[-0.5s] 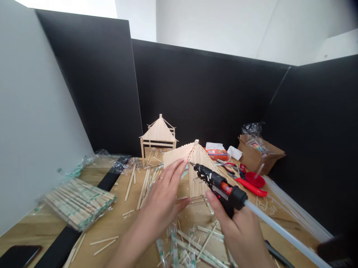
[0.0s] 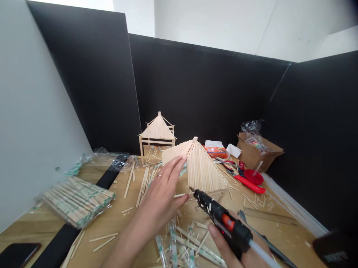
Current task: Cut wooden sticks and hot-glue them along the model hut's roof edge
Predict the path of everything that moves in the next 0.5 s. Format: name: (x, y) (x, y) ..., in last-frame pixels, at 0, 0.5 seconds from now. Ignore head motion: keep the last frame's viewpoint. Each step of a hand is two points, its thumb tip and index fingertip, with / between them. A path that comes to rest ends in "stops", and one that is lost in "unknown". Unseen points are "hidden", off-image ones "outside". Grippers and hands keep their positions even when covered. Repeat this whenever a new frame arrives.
black hot glue gun: (224, 220) (282, 216)
right hand: (213, 226)/(215, 226) (264, 219)/(262, 217)

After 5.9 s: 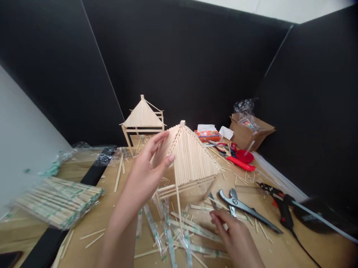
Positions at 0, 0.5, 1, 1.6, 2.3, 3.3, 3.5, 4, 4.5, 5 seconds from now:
wooden stick: (178, 198) (179, 197) (177, 198) (177, 197) (177, 197) (178, 196) (178, 196) (178, 196) (182, 194) (202, 226)
slim dark pencil: (217, 211) (220, 225) (236, 213) (203, 219) (203, 220) (204, 218) (204, 218) (205, 220) (211, 243) outside
left hand: (175, 155)/(169, 134) (175, 154)/(169, 133) (174, 154)/(170, 134) (174, 154)/(170, 133) (174, 154)/(170, 133) (175, 154)/(170, 134) (175, 153)/(170, 134) (175, 153)/(170, 134) (172, 157)/(165, 132) (184, 232)/(188, 236)
right hand: (214, 214)/(209, 217) (215, 217)/(208, 218) (213, 192)/(206, 188) (188, 197)/(190, 202) (186, 195)/(191, 205) (188, 194)/(192, 204) (188, 194)/(192, 204) (191, 196)/(194, 207) (189, 209)/(186, 218) (220, 223)/(217, 223)

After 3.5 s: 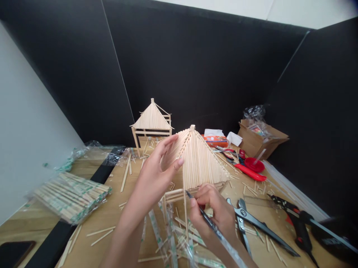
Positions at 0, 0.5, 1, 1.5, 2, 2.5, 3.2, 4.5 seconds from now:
wooden stick: (185, 202) (185, 202) (188, 200) (209, 236) (231, 220) (254, 215) outside outside
slim dark pencil: (215, 229) (217, 231) (220, 256) outside (259, 265) stops
gray metal cutting pliers: (244, 216) (244, 216) (244, 216) (244, 216) (244, 216) (249, 229) (254, 263) (258, 264)
left hand: (183, 158)/(179, 138) (184, 158)/(179, 138) (181, 161)/(175, 136) (191, 241)/(195, 246) (199, 223)/(201, 221) (201, 198)/(201, 201) (234, 229)/(227, 236) (233, 227)/(223, 232)
right hand: (195, 201)/(199, 212) (198, 203)/(202, 215) (195, 217)/(192, 225) (228, 235)/(224, 235) (242, 238)/(262, 219) (264, 248)/(260, 226) (262, 246)/(265, 224) (258, 241)/(264, 224)

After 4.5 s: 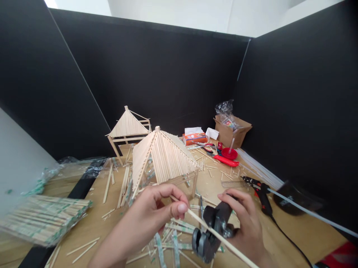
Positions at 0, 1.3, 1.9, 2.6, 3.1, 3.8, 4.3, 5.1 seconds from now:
wooden stick: (215, 234) (218, 207) (221, 214) (215, 213) (156, 187) (157, 169) (154, 170) (153, 173)
gray metal cutting pliers: (213, 229) (227, 208) (227, 210) (220, 192) (204, 194) stops
left hand: (188, 204)/(185, 211) (217, 212)/(219, 221) (223, 223)/(218, 219) (201, 211)/(208, 215) (132, 187)/(153, 182) (147, 185)/(144, 166) (148, 187)/(147, 171) (150, 185)/(143, 175)
right hand: (219, 214)/(219, 198) (232, 220)/(230, 224) (232, 220)/(232, 224) (224, 200)/(229, 192) (189, 193)/(187, 196) (165, 182)/(166, 190) (158, 187)/(159, 197) (163, 186)/(157, 193)

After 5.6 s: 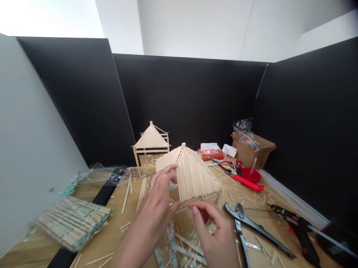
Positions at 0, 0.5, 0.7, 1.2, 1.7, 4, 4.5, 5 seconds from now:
black hot glue gun: (293, 220) (293, 220) (293, 220) (293, 220) (293, 220) (230, 224) (198, 221) (192, 213)
left hand: (172, 197)/(177, 187) (172, 199)/(181, 186) (173, 198)/(182, 187) (171, 199)/(184, 185) (170, 199)/(180, 176) (175, 198)/(178, 171) stops
right hand: (194, 207)/(188, 212) (192, 209)/(186, 199) (191, 208)/(186, 199) (191, 210)/(180, 199) (191, 212)/(179, 200) (217, 237)/(215, 227) (200, 224)/(202, 227) (196, 211)/(199, 222)

